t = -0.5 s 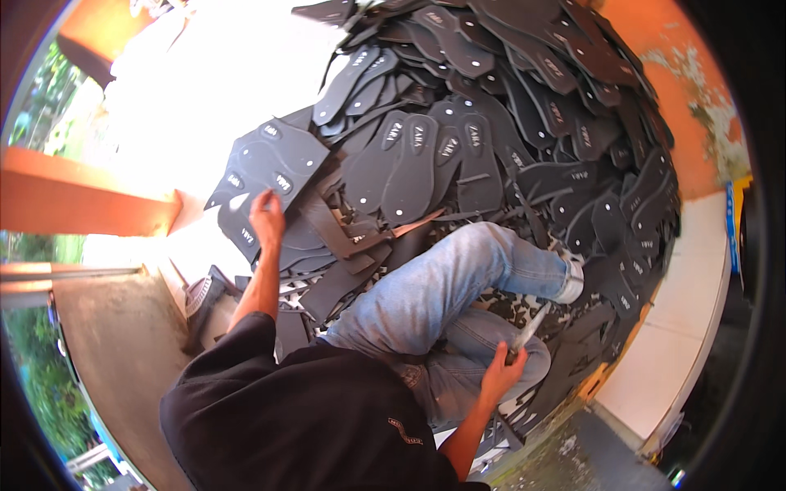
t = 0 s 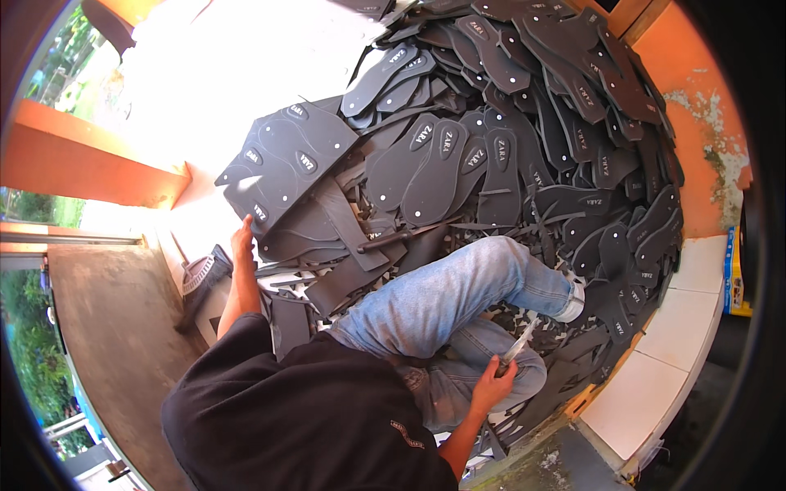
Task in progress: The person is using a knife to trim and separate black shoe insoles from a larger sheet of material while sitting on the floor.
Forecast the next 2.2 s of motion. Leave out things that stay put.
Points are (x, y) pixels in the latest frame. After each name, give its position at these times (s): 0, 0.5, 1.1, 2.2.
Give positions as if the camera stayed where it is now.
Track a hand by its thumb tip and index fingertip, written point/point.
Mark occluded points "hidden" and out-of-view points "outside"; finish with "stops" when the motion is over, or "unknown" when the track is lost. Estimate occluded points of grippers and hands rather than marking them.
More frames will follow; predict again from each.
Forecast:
black insole sheet with ZARA logos: (285, 163) (278, 105) (555, 340) (557, 335)
knife: (518, 345) (507, 357) (520, 440) (542, 423)
left hand: (245, 215)/(248, 228) (225, 153)/(239, 152) (481, 335)/(490, 322) (459, 385)/(472, 371)
right hand: (496, 357)/(508, 358) (488, 366)/(502, 366) (504, 427)/(506, 425) (537, 407)/(539, 402)

